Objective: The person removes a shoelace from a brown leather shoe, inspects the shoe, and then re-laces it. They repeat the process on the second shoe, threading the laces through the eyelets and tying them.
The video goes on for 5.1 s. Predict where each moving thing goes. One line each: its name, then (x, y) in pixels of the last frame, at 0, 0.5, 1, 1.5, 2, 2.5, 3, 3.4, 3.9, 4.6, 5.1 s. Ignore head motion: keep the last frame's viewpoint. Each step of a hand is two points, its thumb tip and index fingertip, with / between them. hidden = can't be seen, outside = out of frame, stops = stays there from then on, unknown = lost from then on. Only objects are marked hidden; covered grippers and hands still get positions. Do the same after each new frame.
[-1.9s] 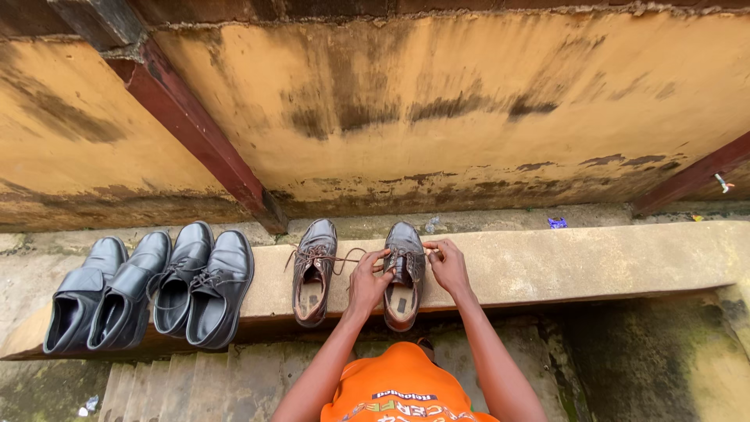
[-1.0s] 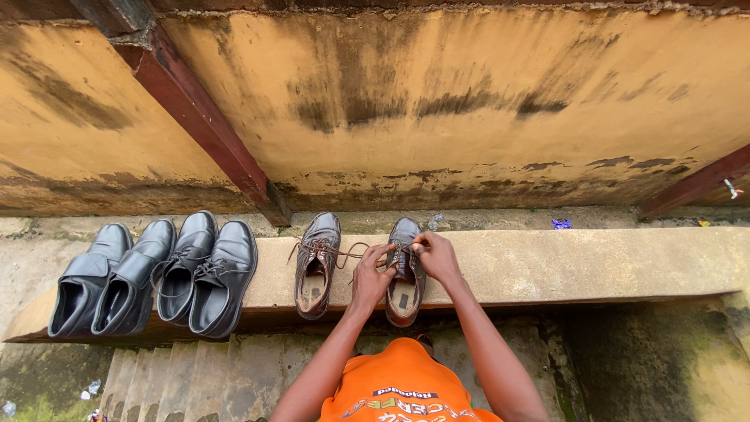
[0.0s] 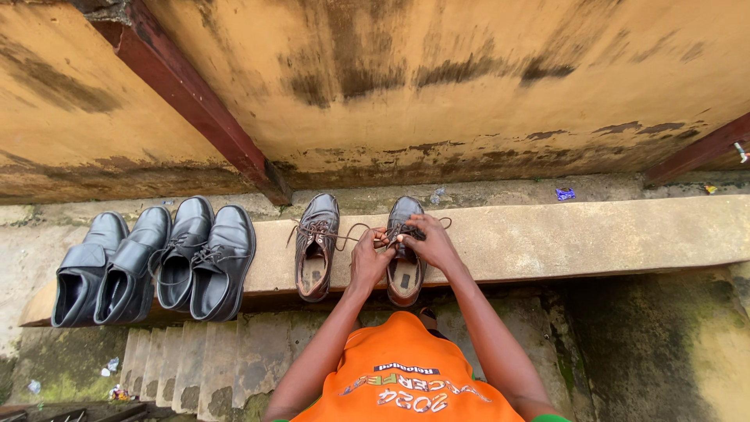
brown shoelace: (412, 231) (407, 229) (421, 231) (437, 229) (423, 231) (401, 231) (451, 230) (467, 245) (467, 245) (457, 239) (454, 240)
left hand: (391, 251)/(383, 234) (393, 250)/(380, 242) (394, 249)/(379, 246) (397, 251)/(382, 247) (373, 241)/(376, 239) (273, 245)/(273, 239) (236, 254)/(236, 248) (369, 243)/(374, 233) (408, 242)/(396, 212) (388, 235)/(385, 234) (387, 238)/(386, 236)
right hand: (403, 239)/(409, 224) (410, 241)/(410, 229) (444, 222)/(439, 222) (473, 233)/(481, 222) (423, 245)/(426, 233) (438, 237)/(440, 235) (551, 226)/(551, 222) (561, 242)/(566, 231) (412, 250)/(424, 230) (429, 249)/(421, 239) (405, 235)/(408, 224)

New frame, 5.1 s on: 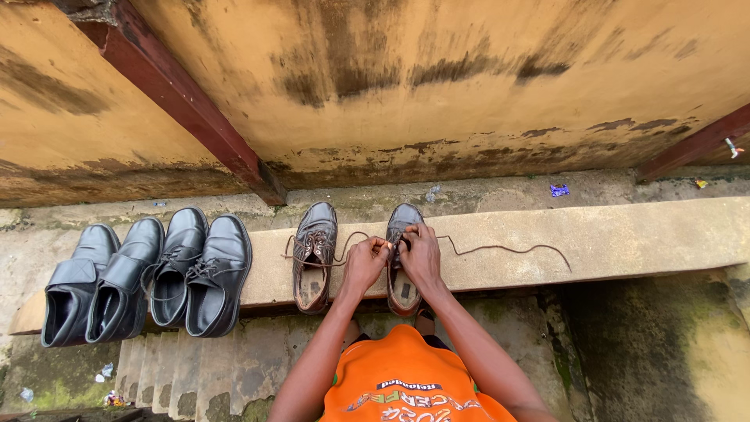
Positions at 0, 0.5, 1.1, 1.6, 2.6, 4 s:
brown shoelace: (455, 250) (455, 235) (454, 233) (453, 236) stops
right hand: (404, 244)/(407, 232) (405, 269)/(405, 267) (408, 251)/(404, 244) (418, 273)/(415, 277) (394, 284)/(394, 262) (396, 290)/(393, 271)

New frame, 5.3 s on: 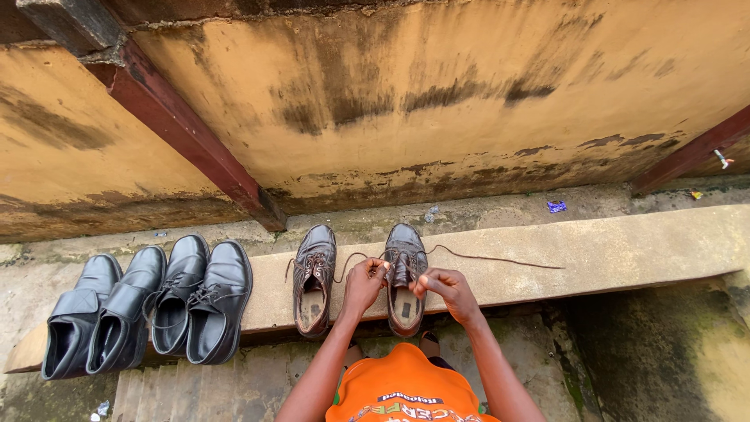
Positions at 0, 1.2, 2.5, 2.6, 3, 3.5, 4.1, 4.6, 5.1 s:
left hand: (385, 267)/(384, 268) (386, 267)/(386, 269) (378, 265)/(377, 265) (377, 265)/(376, 264) (379, 268)/(377, 267) (381, 268)/(380, 267) (380, 266)/(379, 265) (387, 267)/(385, 266) (408, 276)/(409, 261)
right hand: (424, 277)/(416, 283) (419, 293)/(411, 297) (449, 309)/(455, 316) (453, 316)/(457, 322) (417, 279)/(416, 273) (400, 264)/(403, 256) (396, 276)/(397, 268) (381, 284)/(375, 277) (419, 276)/(423, 269)

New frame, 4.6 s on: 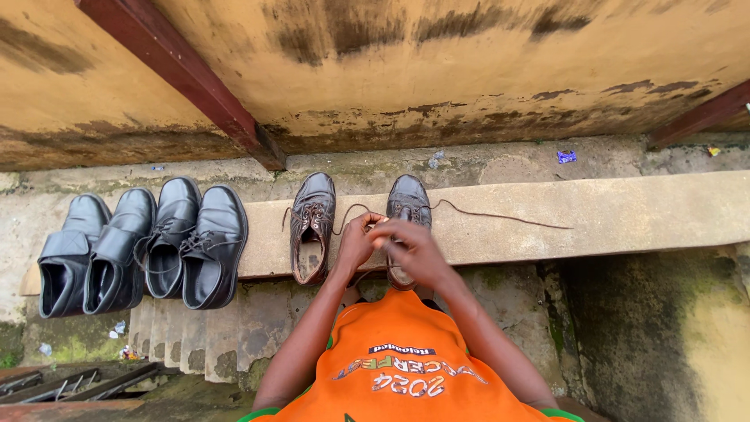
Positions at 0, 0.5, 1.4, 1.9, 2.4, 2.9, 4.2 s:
brown shoelace: (446, 203) (449, 203) (446, 200) (441, 203) (426, 213) (365, 238) (390, 224)
left hand: (386, 223)/(384, 222) (408, 234)/(410, 218) (412, 224)/(413, 213) (404, 233)/(407, 225) (378, 245)/(385, 243) (295, 255)/(300, 257) (375, 223)/(382, 213)
right hand: (378, 244)/(372, 236) (419, 234)/(424, 226) (424, 232)/(425, 229) (426, 230)/(428, 231) (429, 232)/(431, 233) (428, 235)/(432, 236) (422, 237)/(423, 228)

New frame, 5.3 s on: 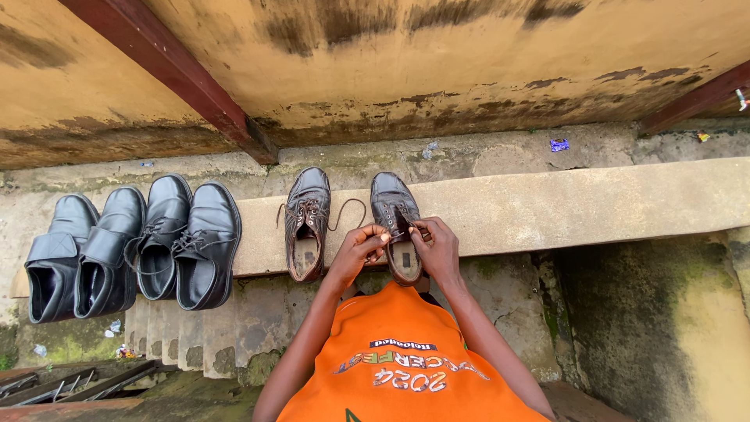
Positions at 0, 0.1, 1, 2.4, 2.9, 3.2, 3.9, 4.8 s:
brown leather shoe: (397, 226) (397, 226) (398, 224) (398, 224) (398, 224) (398, 224) (396, 220) (403, 160)
brown shoelace: (394, 237) (395, 236) (458, 204) (476, 217) (481, 208) stops
left hand: (386, 236)/(387, 241) (385, 235)/(389, 239) (398, 190)/(406, 187) (457, 150)/(466, 147) (446, 175)/(447, 161) (397, 212)/(388, 193) (380, 242)/(371, 204) (371, 203)/(379, 195)
right hand: (414, 231)/(417, 223) (411, 233)/(414, 224) (481, 217)/(470, 216) (480, 282)/(480, 283) (489, 271)/(491, 266) (488, 230)/(487, 225) (422, 229)/(418, 209) (400, 201)/(439, 165)

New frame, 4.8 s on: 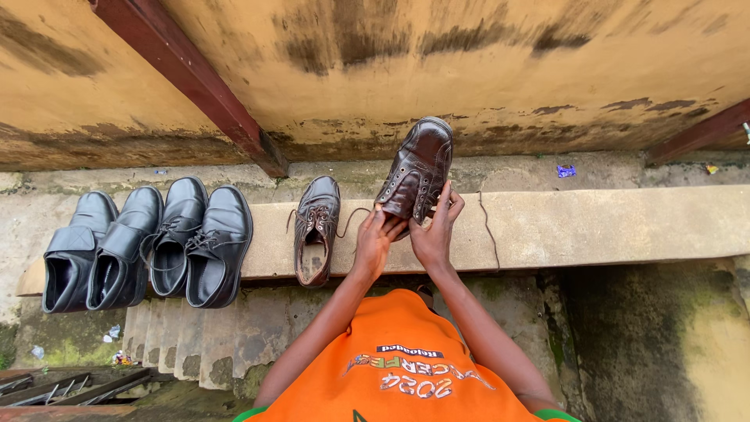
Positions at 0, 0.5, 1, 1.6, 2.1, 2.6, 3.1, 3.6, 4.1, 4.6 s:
brown leather shoe: (416, 173) (387, 167) (398, 172) (369, 150) (348, 147) (400, 170) (426, 166) (431, 174) (437, 187) (412, 192)
left hand: (383, 214)/(391, 207) (404, 191)/(406, 175) (406, 199)/(408, 179) (353, 161)/(372, 145) (336, 153)/(352, 142) (382, 178)/(399, 166) (393, 177)/(412, 169) (373, 165)/(391, 170) (418, 211)/(388, 177) (415, 234)/(386, 187)
right hand: (412, 213)/(452, 179) (420, 191)/(433, 151) (480, 111)/(493, 86) (441, 181)/(441, 162) (415, 225)/(415, 202) (437, 208)/(451, 178) (455, 209)/(446, 189) (457, 213)/(453, 196) (475, 222)/(445, 222) (447, 239)/(459, 214)

